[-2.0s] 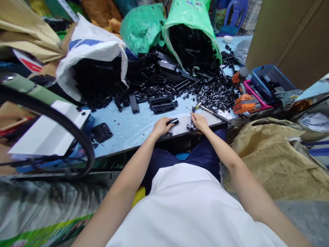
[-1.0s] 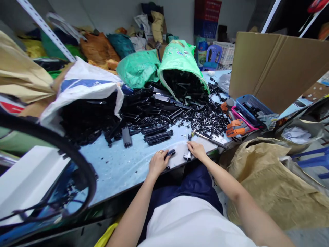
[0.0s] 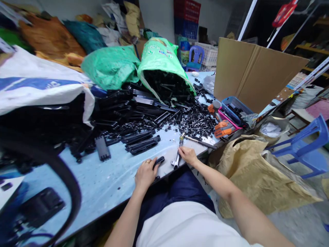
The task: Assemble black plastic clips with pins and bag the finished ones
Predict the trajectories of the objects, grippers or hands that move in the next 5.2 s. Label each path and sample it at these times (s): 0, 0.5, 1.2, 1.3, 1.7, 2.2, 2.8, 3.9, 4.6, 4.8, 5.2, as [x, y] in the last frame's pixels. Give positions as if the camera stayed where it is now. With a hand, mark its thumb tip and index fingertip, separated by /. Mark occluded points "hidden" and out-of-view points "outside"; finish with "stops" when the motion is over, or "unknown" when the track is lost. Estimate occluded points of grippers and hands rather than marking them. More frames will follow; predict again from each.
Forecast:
black plastic clip arm: [177, 158] [179, 157] [178, 156] [178, 157] [176, 156] [171, 157] [165, 154] [172, 151] [172, 151] [172, 151] [167, 155]
left hand: [157, 164]/[157, 159] [157, 163]/[159, 159] [158, 162]/[160, 157] [159, 160]/[161, 155] [160, 160]/[161, 155] [162, 158]/[162, 153] [165, 162]/[160, 157] [165, 131]/[168, 131] [140, 151]/[141, 153] [142, 156]/[142, 158] [146, 160]/[144, 159]
right hand: [178, 151]/[178, 152] [179, 150]/[180, 153] [179, 151]/[178, 153] [179, 152]/[178, 153] [180, 154]/[173, 151] [176, 158]/[178, 154] [170, 155]/[170, 151] [176, 131]/[177, 130] [172, 144]/[171, 145] [171, 148]/[171, 151] [170, 151]/[168, 152]

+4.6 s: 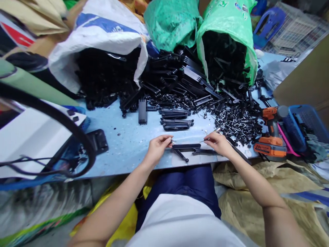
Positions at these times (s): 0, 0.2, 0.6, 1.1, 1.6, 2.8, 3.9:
black plastic clip body: [186, 147] [186, 146] [186, 146] [195, 145] [195, 191] [175, 132] [175, 132]
black plastic clip arm: [204, 152] [204, 152] [197, 153] [202, 150] [202, 197] hidden hidden
flat black slotted plate: [142, 111] [142, 111] [142, 111] [142, 111] [142, 111] hidden [128, 120]
left hand: [174, 137]/[173, 137] [174, 143]/[172, 142] [175, 145]/[173, 141] [195, 150]/[189, 145] [174, 195]/[190, 183] [151, 104]/[155, 105] [148, 111]/[150, 111]
right hand: [205, 140]/[203, 140] [203, 144]/[201, 146] [199, 146]/[197, 145] [201, 153]/[209, 147] [187, 166]/[178, 161] [178, 133]/[177, 126] [175, 135]/[177, 130]

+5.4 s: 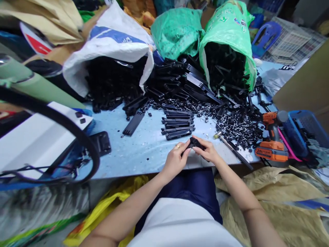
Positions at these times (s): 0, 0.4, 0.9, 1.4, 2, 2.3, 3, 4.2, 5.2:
black plastic clip body: [195, 143] [193, 143] [193, 156] [190, 155] [192, 156] [193, 156] [191, 155] [188, 154] [196, 158]
black plastic clip arm: hidden hidden hidden [223, 105] [205, 158] [205, 165] [203, 159] [206, 158] [202, 161]
left hand: [188, 148]/[192, 141] [186, 144]/[190, 135] [186, 157]/[194, 150] [189, 154]/[192, 145] [200, 154]/[197, 156] [194, 160]/[197, 152] [200, 163]/[196, 154] [170, 149]/[173, 148] [195, 161]/[198, 152]
right hand: [192, 148]/[188, 137] [191, 147]/[188, 135] [211, 114]/[209, 111] [221, 109]/[221, 109] [204, 160]/[205, 158] [208, 168]/[210, 163] [204, 160]/[207, 157] [205, 147]/[203, 147] [198, 162]/[197, 152]

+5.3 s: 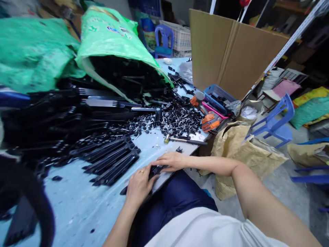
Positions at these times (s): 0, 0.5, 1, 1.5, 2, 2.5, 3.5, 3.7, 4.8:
black plastic clip body: [153, 171] [154, 169] [154, 197] [150, 179] [115, 179] stops
black plastic clip arm: [161, 168] [162, 166] [169, 185] [156, 173] hidden hidden hidden hidden hidden
black plastic clip body: hidden hidden hidden hidden [116, 109] [117, 142] [134, 169] [149, 170] [134, 167]
left hand: [156, 173]/[154, 165] [159, 172]/[153, 164] [145, 191]/[148, 192] [155, 187]/[148, 167] [65, 170]/[49, 166] [27, 164]/[32, 161] [129, 180]/[128, 168] [123, 186]/[125, 175] [132, 174]/[132, 162]
right hand: [159, 173]/[150, 165] [161, 168]/[152, 165] [171, 185]/[174, 172] [137, 159]/[129, 152] [121, 111]/[117, 110] [120, 148]/[120, 141] [141, 171]/[129, 165] [156, 171]/[141, 170] [139, 170]/[127, 161]

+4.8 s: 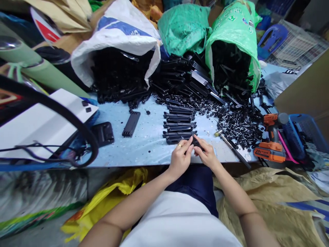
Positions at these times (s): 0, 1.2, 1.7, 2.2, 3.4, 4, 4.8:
black plastic clip body: [196, 143] [189, 149] [189, 149] [187, 152] [183, 149] [184, 149] [193, 152]
black plastic clip arm: hidden [212, 136] [202, 159] [200, 157] [201, 155] [201, 155] [200, 159]
left hand: [191, 146]/[194, 137] [184, 150]/[189, 145] [191, 150]/[194, 145] [198, 164]/[193, 150] [170, 139]/[169, 141] [171, 149]/[174, 145] [195, 156]/[187, 151]
right hand: [194, 147]/[191, 134] [212, 133]/[211, 130] [203, 161]/[203, 155] [198, 160]/[203, 156] [207, 118]/[205, 117] [198, 144]/[198, 146] [202, 162]/[213, 157]

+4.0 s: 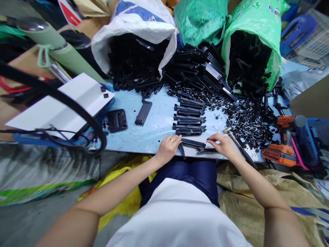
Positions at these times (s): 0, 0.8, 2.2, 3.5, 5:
orange cordless drill: [284, 139] [284, 139] [286, 143] [195, 77] [179, 117]
black plastic clip body: [193, 143] [201, 147] hidden hidden hidden
left hand: [180, 142]/[183, 138] [203, 152]/[195, 146] [204, 108]/[196, 102] [207, 119]/[198, 107] [202, 135]/[197, 122]
right hand: [207, 140]/[207, 142] [210, 158]/[220, 154] [282, 121]/[283, 128] [184, 91]/[191, 89] [171, 133]/[174, 127]

